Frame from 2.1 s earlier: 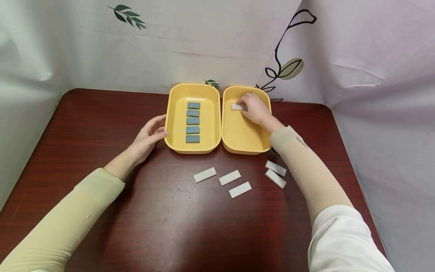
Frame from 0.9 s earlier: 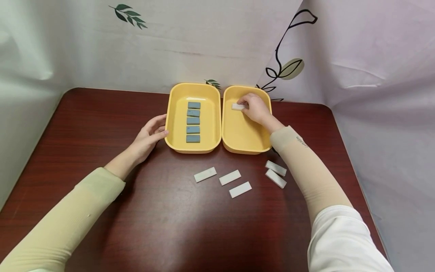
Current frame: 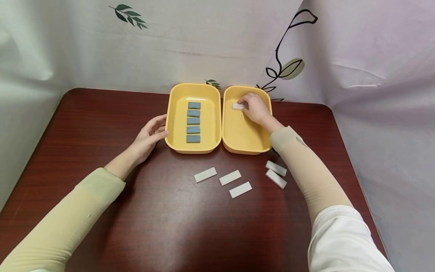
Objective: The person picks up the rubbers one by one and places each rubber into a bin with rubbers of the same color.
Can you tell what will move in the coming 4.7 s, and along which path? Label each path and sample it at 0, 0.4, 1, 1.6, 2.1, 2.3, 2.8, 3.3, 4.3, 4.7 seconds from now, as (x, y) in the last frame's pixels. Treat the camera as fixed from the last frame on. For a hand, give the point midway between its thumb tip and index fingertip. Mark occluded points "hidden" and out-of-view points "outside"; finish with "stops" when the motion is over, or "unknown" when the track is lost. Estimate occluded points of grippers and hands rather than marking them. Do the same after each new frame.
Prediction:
right hand: (238, 105) (238, 105) (238, 105) (238, 103) (246, 97) (251, 98) (269, 106) (280, 126) (280, 159) (279, 166)

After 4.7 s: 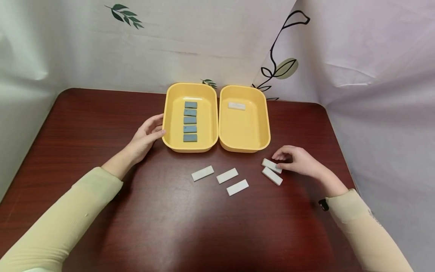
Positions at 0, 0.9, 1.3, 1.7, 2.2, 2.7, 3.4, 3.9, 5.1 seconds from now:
white rectangular rubber: (272, 166) (272, 165) (272, 166) (271, 166) (272, 166) (273, 166) (274, 159) (273, 152) (256, 135)
right hand: (275, 164) (272, 168) (272, 169) (272, 169) (271, 167) (273, 165) (275, 159) (274, 151) (256, 133)

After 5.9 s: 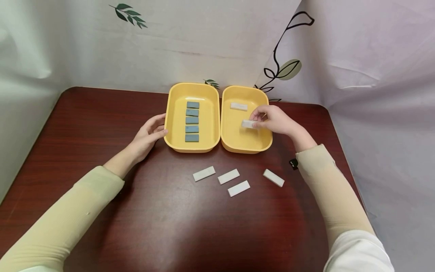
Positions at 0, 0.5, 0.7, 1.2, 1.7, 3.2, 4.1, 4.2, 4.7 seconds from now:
white rectangular rubber: (251, 125) (245, 119) (243, 118) (239, 116) stops
right hand: (251, 122) (244, 117) (242, 116) (238, 114) (236, 112) (235, 112) (236, 111) (237, 110) (248, 107)

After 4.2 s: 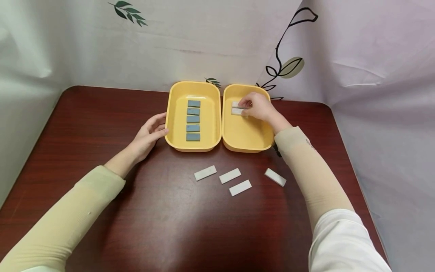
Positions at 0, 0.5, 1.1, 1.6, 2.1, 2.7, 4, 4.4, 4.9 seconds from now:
right hand: (239, 108) (250, 105) (268, 124) (278, 147) (277, 162) (275, 174) (273, 179) stops

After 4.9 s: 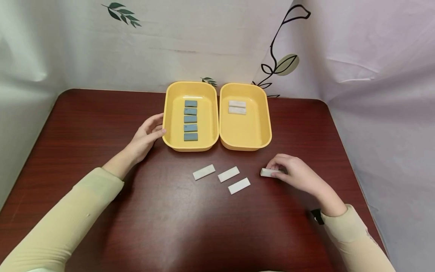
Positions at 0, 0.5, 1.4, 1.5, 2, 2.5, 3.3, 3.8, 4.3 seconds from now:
white rectangular rubber: (271, 173) (270, 165) (261, 145) (260, 141) (252, 131) (246, 123) (238, 119) stops
right hand: (269, 174) (268, 166) (259, 143) (258, 140) (249, 129) (242, 121) (234, 117) stops

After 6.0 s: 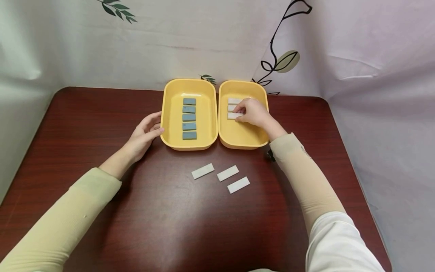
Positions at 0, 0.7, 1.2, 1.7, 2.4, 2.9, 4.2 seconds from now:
right hand: (232, 116) (235, 112) (242, 116) (243, 135) (235, 166) (232, 179) (233, 187)

